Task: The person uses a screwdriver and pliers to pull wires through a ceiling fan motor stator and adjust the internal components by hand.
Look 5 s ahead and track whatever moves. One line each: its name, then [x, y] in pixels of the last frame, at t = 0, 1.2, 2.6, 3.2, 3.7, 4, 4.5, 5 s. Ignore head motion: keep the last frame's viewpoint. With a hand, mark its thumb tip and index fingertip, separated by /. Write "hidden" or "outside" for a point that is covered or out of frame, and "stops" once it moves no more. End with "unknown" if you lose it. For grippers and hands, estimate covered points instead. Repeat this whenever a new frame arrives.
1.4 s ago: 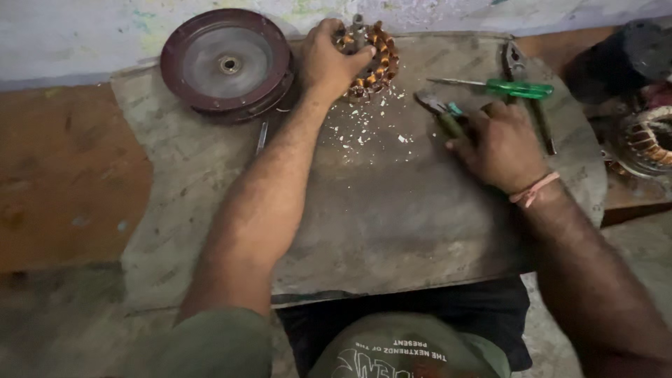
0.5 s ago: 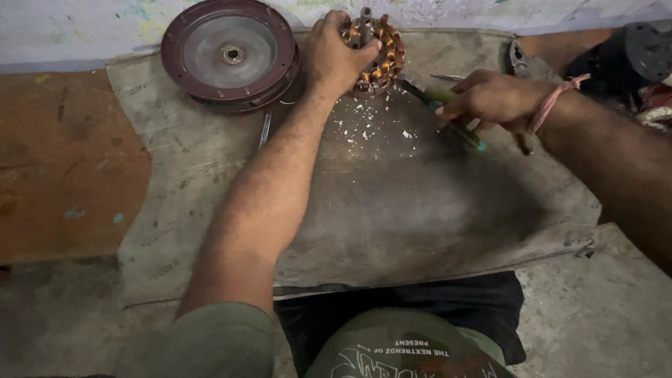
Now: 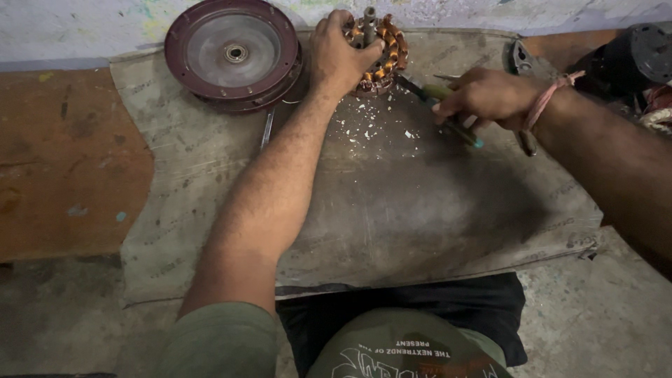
cutting pliers with teal-tipped green handles: [435, 100] [434, 96] [514, 84] stops
right hand: [437, 108]/[436, 117] [437, 118]/[453, 88] [398, 82]/[398, 58] [404, 87]/[410, 74] [407, 85]/[402, 67] [413, 64]/[418, 48] [399, 68]/[406, 58] [402, 64]/[406, 62]

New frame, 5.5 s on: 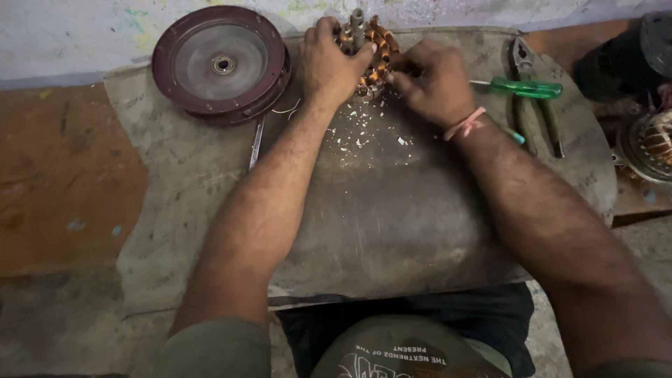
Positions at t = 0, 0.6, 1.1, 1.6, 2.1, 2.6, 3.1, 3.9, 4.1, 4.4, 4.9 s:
cutting pliers with teal-tipped green handles: [509, 133] [509, 133] [509, 133] [509, 133] [509, 133] [509, 133] [509, 133] [459, 140] [468, 133] [430, 146] [414, 129]
left hand: [370, 50]/[332, 22] [373, 49]/[333, 24] [371, 50]/[332, 24] [372, 47]/[330, 22] [377, 48]/[330, 29] [379, 50]/[328, 29] [376, 53]/[341, 11] [372, 45]/[333, 17] [373, 50]/[333, 17] [370, 48]/[328, 12] [367, 50]/[329, 8]
right hand: [397, 77]/[403, 66] [385, 94]/[397, 74] [385, 76]/[387, 68] [379, 77]/[393, 72] [383, 89]/[400, 82] [377, 85]/[378, 79] [449, 55]/[465, 42] [457, 144]/[471, 119] [467, 124]/[475, 114] [440, 138]/[455, 143] [435, 119]/[450, 105]

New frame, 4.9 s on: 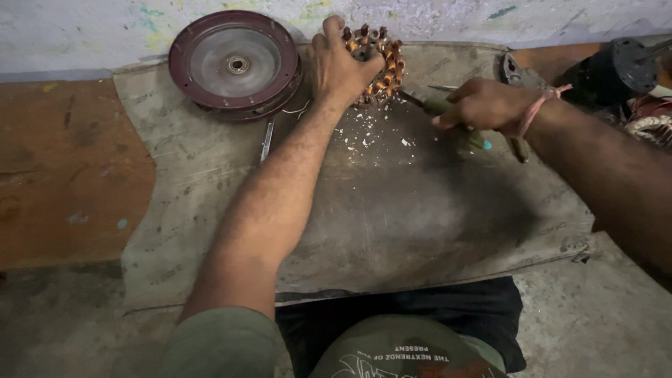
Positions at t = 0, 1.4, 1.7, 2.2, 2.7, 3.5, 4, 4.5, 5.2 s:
right hand: [436, 122]/[449, 111] [427, 126]/[449, 131] [430, 117]/[447, 121] [430, 126]/[452, 132] [430, 132]/[443, 128] [434, 114]/[439, 122] [429, 112]/[441, 122] [428, 125]/[452, 127] [433, 130]/[442, 101]

